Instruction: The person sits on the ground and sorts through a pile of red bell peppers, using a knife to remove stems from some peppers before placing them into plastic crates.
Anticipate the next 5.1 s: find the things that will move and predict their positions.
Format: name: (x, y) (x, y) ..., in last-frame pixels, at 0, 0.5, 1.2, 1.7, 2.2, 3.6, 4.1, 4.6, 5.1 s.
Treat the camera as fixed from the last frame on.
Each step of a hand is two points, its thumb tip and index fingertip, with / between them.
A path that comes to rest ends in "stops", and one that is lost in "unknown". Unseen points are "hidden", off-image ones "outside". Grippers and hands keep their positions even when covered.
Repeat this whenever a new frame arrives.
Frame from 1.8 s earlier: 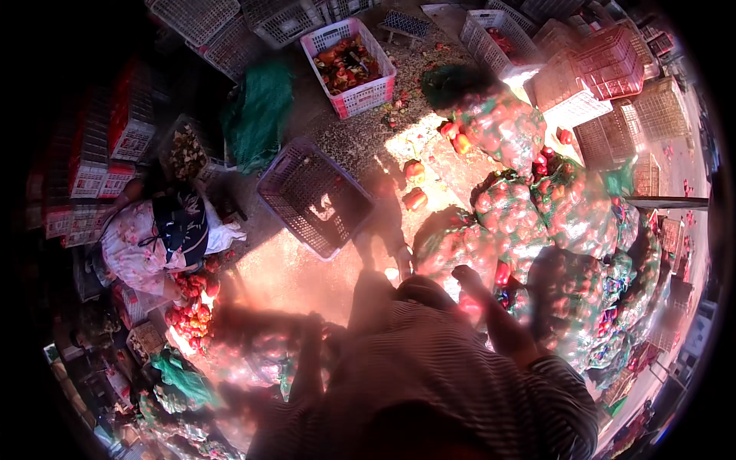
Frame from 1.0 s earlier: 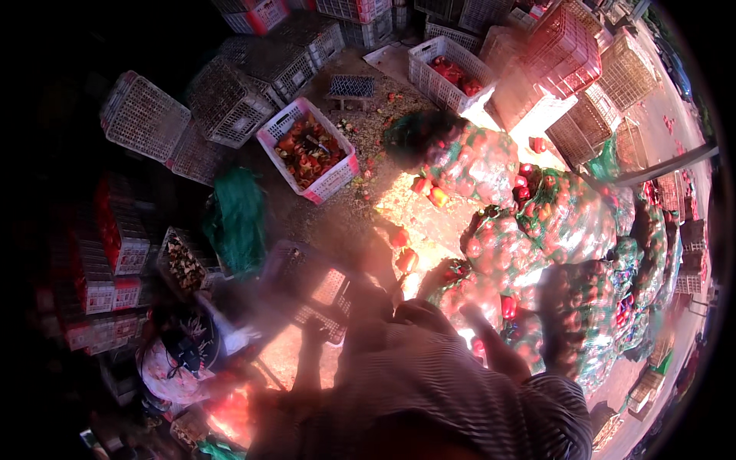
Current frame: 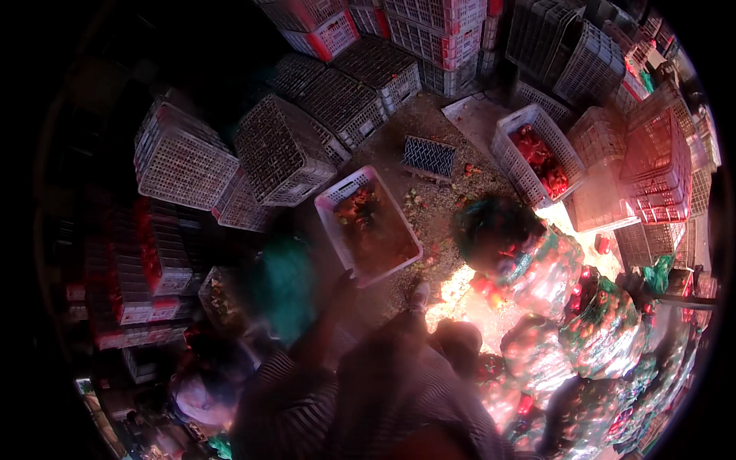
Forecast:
green mesh sack: (523, 251) (523, 251) (523, 251) (523, 251) (523, 251) (510, 261) (514, 259) (495, 261) (488, 248)
left hand: (360, 289)/(359, 278) (397, 258)/(397, 248) (500, 183)/(500, 179) (521, 166)/(523, 170) (501, 193)/(503, 197) (578, 268)/(576, 264) (561, 249)/(565, 254) (544, 277)/(542, 291) (536, 270)/(533, 274)
right hand: (471, 360)/(471, 361) (474, 326)/(474, 328) (527, 293)/(525, 295) (459, 270)/(456, 279) (475, 243)/(469, 244) (563, 292)/(558, 293) (555, 286)/(555, 293) (505, 277)/(507, 281) (491, 255)/(492, 259)

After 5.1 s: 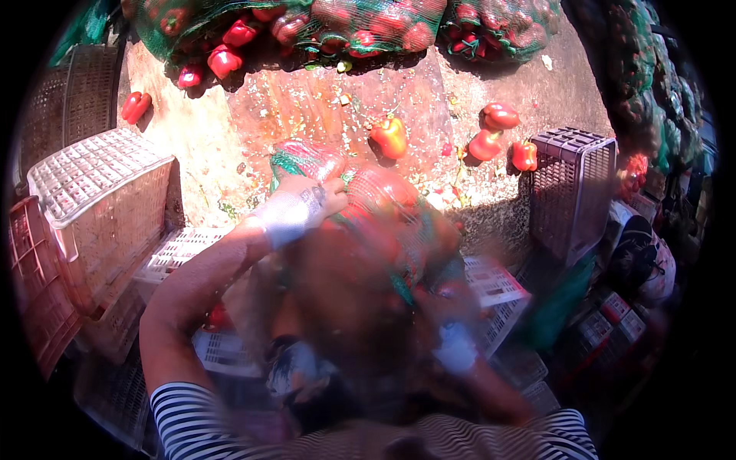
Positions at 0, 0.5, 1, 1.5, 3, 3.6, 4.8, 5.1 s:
green mesh sack: (362, 242) (357, 249) (374, 287) (417, 441) hidden hidden (389, 261) (498, 339)
left hand: (323, 213)/(331, 203) (313, 263)/(314, 259) (346, 352)/(347, 336) unknown
right hand: (415, 313)/(418, 306) (395, 318)/(396, 302) (450, 397)/(447, 365) unknown

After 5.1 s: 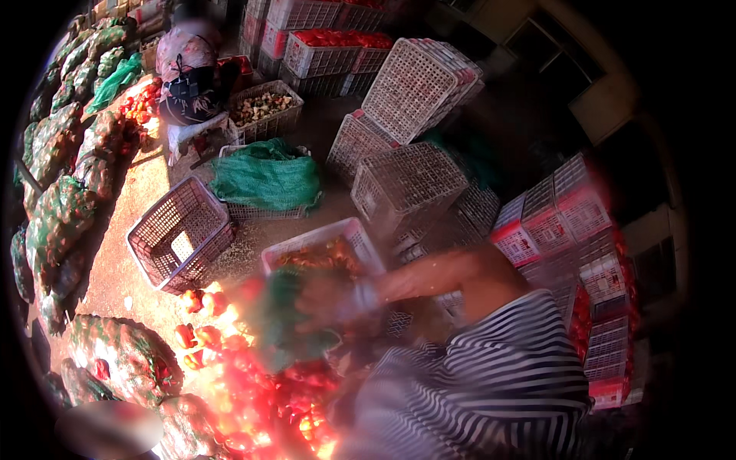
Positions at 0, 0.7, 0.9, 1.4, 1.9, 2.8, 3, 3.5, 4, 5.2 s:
curved knife: hidden (321, 285) (321, 285) hidden hidden (317, 287) (314, 285) (293, 321) hidden (327, 393)
red bell pepper: hidden hidden hidden hidden (276, 397) (294, 401) (304, 400) (336, 403) (353, 417) (352, 397)
left hand: (267, 383)/(265, 377) (275, 380)/(274, 376) (287, 400)/(285, 396) (312, 416)/(311, 418) (282, 392)/(271, 407) (295, 410)/(285, 402) (307, 410)/(295, 398) (336, 397)/(331, 413) (350, 413)/(349, 426) (357, 411)/(339, 405)
right hand: (326, 315)/(312, 312) (310, 347)/(296, 338) (309, 377)/(297, 371) (322, 395)/(311, 395) (320, 391)/(306, 394) (322, 289)/(311, 284) (325, 286)/(315, 284) (320, 332)/(311, 334) (352, 393)/(348, 393) (346, 392)/(336, 399)

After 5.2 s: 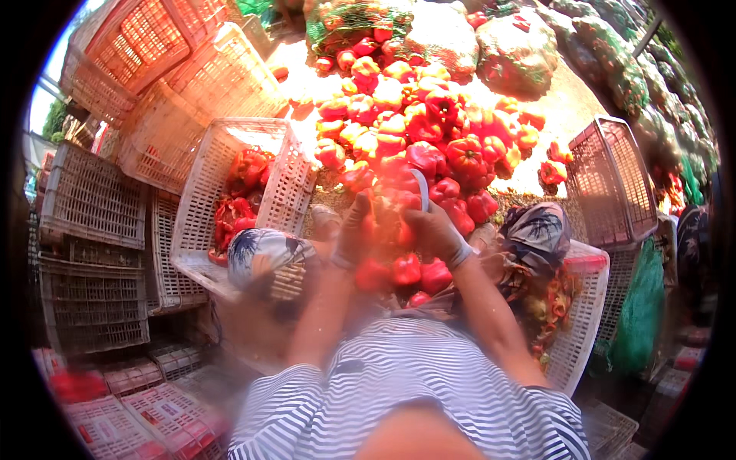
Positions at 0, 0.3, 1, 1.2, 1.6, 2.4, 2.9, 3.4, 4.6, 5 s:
curved knife: (422, 193) (404, 180) (360, 149) (368, 128) (559, 156) (653, 180) (623, 216) (622, 196) hidden hidden
red bell pepper: (386, 216) (379, 204) (328, 191) (317, 195) (211, 165) hidden hidden hidden hidden hidden
red bell pepper: hidden hidden hidden hidden hidden hidden hidden hidden (427, 206) (395, 183)
empty purple plastic crate: (611, 181) (611, 181) (611, 181) (611, 181) (611, 181) (611, 181) (620, 190) (614, 195) (588, 185) (588, 185)
left hand: (362, 194)/(391, 187) (371, 200)/(379, 185) (339, 187)/(346, 170) (320, 191)/(324, 172) (222, 164)/(199, 147) (402, 273)/(396, 252) (395, 287)/(402, 272) (395, 294)/(399, 272) (413, 190)/(428, 195) (372, 168)/(394, 170)
right hand: (408, 215)/(404, 194) (395, 214)/(379, 177) (347, 177)/(343, 163) (356, 146)/(370, 139) (534, 166)/(557, 149) (649, 192)/(654, 192) (621, 227)/(627, 227) (621, 204)/(625, 204) (538, 162)/(539, 151) (425, 211)/(432, 211)

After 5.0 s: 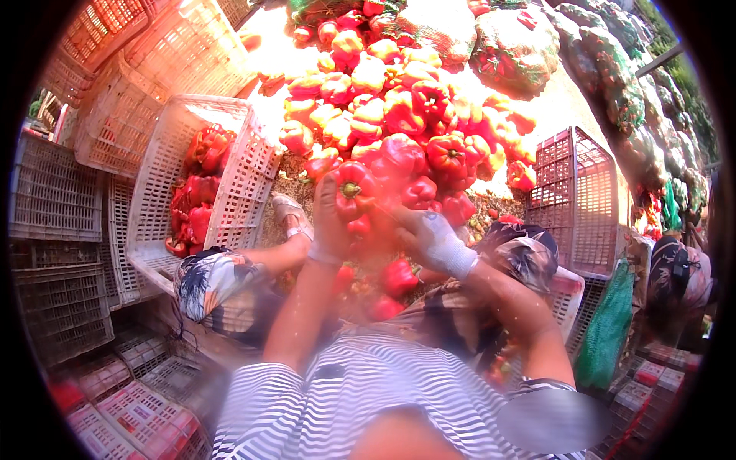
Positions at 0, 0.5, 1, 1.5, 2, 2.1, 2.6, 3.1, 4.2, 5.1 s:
curved knife: hidden hidden (362, 287) (336, 257) (350, 250) (356, 253) (390, 266) hidden (364, 205) (387, 195)
red bell pepper: (355, 192) (345, 184) (352, 216) (352, 215) (351, 214) (348, 217) (352, 261) (375, 288) (347, 240) (366, 209)
left hand: (329, 174)/(355, 175) (304, 186)/(324, 174) (312, 216)/(338, 207) (311, 218)/(342, 208) (312, 221)/(341, 208) (310, 227)/(343, 213) (350, 287)/(365, 255) (366, 276)/(390, 272) (342, 252)/(350, 215) (370, 239)/(356, 196)
right hand: (390, 227)/(398, 225) (359, 252)/(362, 258) (355, 323)/(354, 303) (358, 285)/(354, 287) (364, 268)/(376, 256) (367, 264)/(380, 251) (389, 245)/(397, 235) (360, 229)/(365, 224) (364, 260)/(353, 221) (360, 217)/(360, 194)

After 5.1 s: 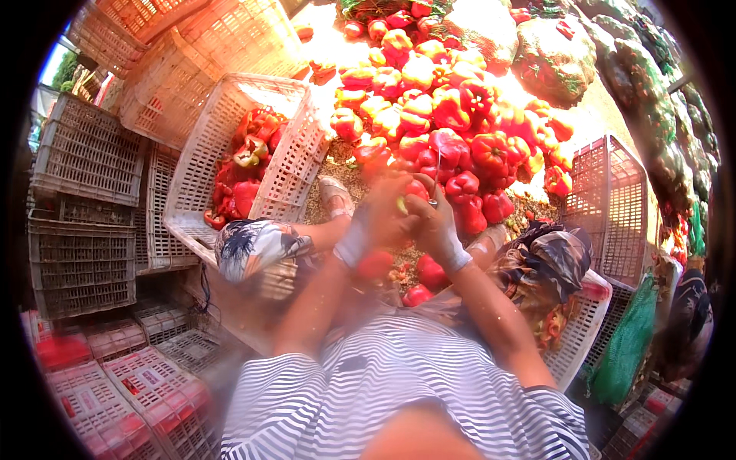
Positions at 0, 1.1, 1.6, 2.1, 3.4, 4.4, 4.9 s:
curved knife: (437, 178) (243, 78) (408, 181) (669, 192) (440, 189) (429, 217) (470, 186)
red bell pepper: (411, 198) (236, 92) (246, 106) stops
red bell pepper: hidden hidden hidden (400, 220) (401, 223) (416, 182) (414, 184)
left hand: (418, 217)/(409, 175) (311, 183)/(329, 174) (380, 183)/(399, 174) (367, 193)/(376, 197) (402, 230)/(388, 198) (414, 189)/(402, 156) (407, 187)/(397, 158)
right hand: (411, 196)/(411, 177) (253, 112)/(267, 69) (404, 199)/(410, 177) (662, 197)/(675, 193) (438, 213)/(448, 209) (427, 222)/(422, 240) (443, 216)/(468, 194)

